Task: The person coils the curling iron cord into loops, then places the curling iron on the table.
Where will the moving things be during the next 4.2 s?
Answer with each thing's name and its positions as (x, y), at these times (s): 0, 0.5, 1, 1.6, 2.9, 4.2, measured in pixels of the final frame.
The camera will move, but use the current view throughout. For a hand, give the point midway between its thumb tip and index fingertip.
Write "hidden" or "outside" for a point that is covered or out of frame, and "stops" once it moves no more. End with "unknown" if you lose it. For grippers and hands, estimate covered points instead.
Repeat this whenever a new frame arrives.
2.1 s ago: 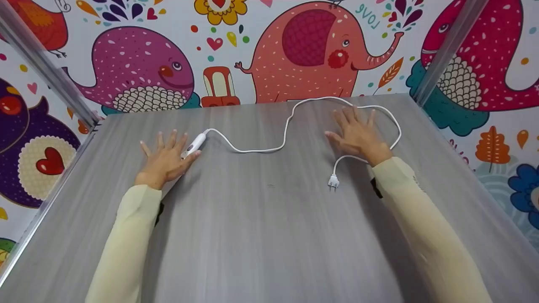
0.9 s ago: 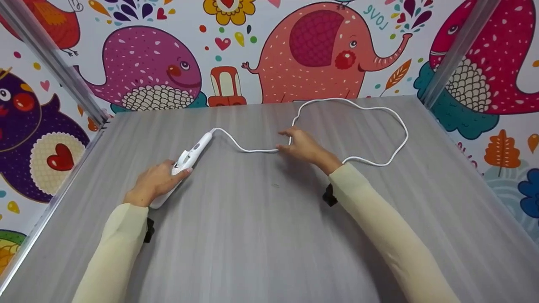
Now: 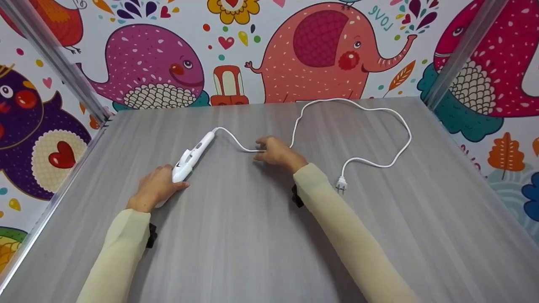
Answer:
white curling iron with cord: (184, 167) (187, 168) (191, 172) (215, 172) (261, 187) (248, 180)
left hand: (180, 184) (184, 181) (187, 182) (212, 182) (254, 195) (249, 188)
right hand: (255, 155) (251, 165) (260, 166) (273, 183) (300, 167) (300, 177)

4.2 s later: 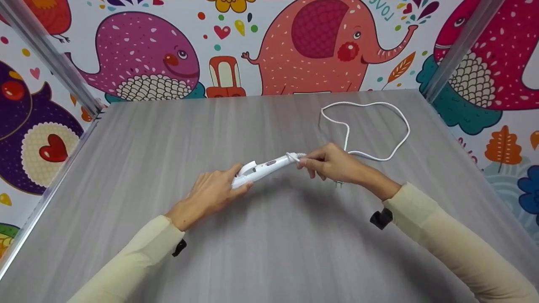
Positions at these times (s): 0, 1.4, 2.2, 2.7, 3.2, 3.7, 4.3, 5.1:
white curling iron with cord: (248, 176) (258, 200) (256, 197) (250, 187) (248, 187) (250, 190) (255, 200) (260, 200)
left hand: (247, 182) (257, 206) (258, 202) (250, 192) (250, 193) (251, 195) (258, 207) (260, 207)
right hand: (299, 171) (309, 191) (303, 182) (305, 184) (301, 195) (307, 195) (310, 189) (303, 178)

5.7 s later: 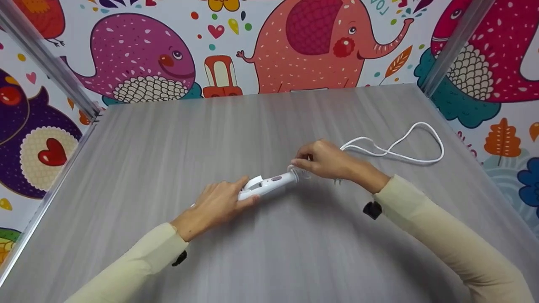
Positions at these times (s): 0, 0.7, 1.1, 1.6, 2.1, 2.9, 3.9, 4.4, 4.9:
white curling iron with cord: (253, 190) (250, 183) (248, 183) (255, 192) (262, 205) (259, 201) (252, 182) (245, 169) (257, 184)
left hand: (253, 196) (250, 189) (250, 188) (256, 199) (263, 210) (260, 205) (250, 189) (244, 178) (257, 189)
right hand: (292, 170) (304, 180) (304, 182) (312, 184) (306, 188) (298, 181) (297, 176) (307, 176) (311, 177)

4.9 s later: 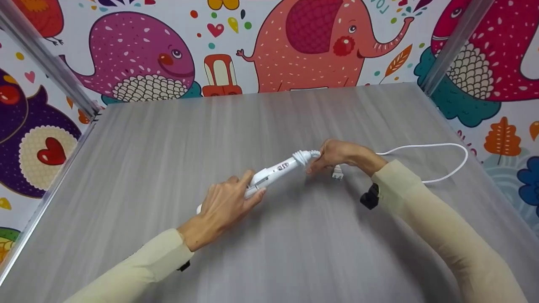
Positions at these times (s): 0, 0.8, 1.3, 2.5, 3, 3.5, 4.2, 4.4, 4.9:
white curling iron with cord: (257, 183) (264, 194) (258, 192) (250, 183) (252, 184) (249, 183) (253, 191) (254, 195) (262, 197)
left hand: (257, 188) (264, 199) (260, 198) (249, 189) (254, 191) (250, 191) (254, 199) (255, 202) (263, 206)
right hand: (311, 176) (315, 175) (301, 158) (287, 161) (292, 167) (298, 182) (304, 187) (303, 190) (308, 182)

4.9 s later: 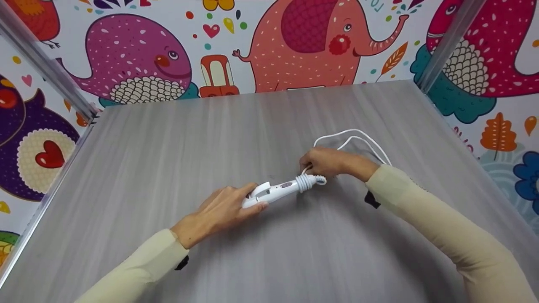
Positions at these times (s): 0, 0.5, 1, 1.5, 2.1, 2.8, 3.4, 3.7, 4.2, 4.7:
white curling iron with cord: (259, 196) (266, 205) (259, 198) (254, 194) (244, 181) (247, 183) (254, 197) (258, 201) (256, 200) (248, 185)
left hand: (261, 205) (268, 212) (262, 204) (256, 201) (246, 187) (250, 190) (257, 206) (259, 210) (257, 208) (249, 192)
right hand: (306, 181) (303, 186) (294, 178) (288, 179) (293, 177) (296, 181) (300, 177) (293, 181) (286, 179) (280, 168)

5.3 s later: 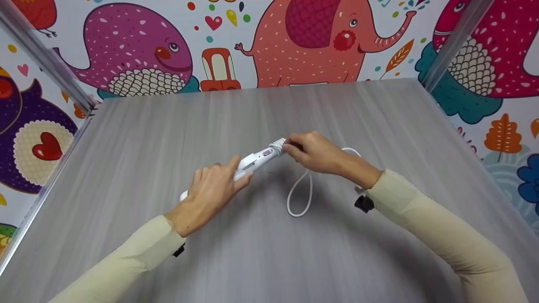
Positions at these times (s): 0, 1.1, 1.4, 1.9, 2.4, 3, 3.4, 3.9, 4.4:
white curling iron with cord: (243, 167) (244, 139) (244, 143) (254, 146) (251, 155) (252, 165) (250, 173) (249, 185) (252, 198)
left hand: (243, 175) (245, 148) (244, 153) (254, 155) (252, 162) (253, 173) (251, 182) (250, 195) (252, 206)
right hand: (282, 155) (286, 155) (287, 163) (285, 157) (285, 163) (283, 171) (289, 177) stops

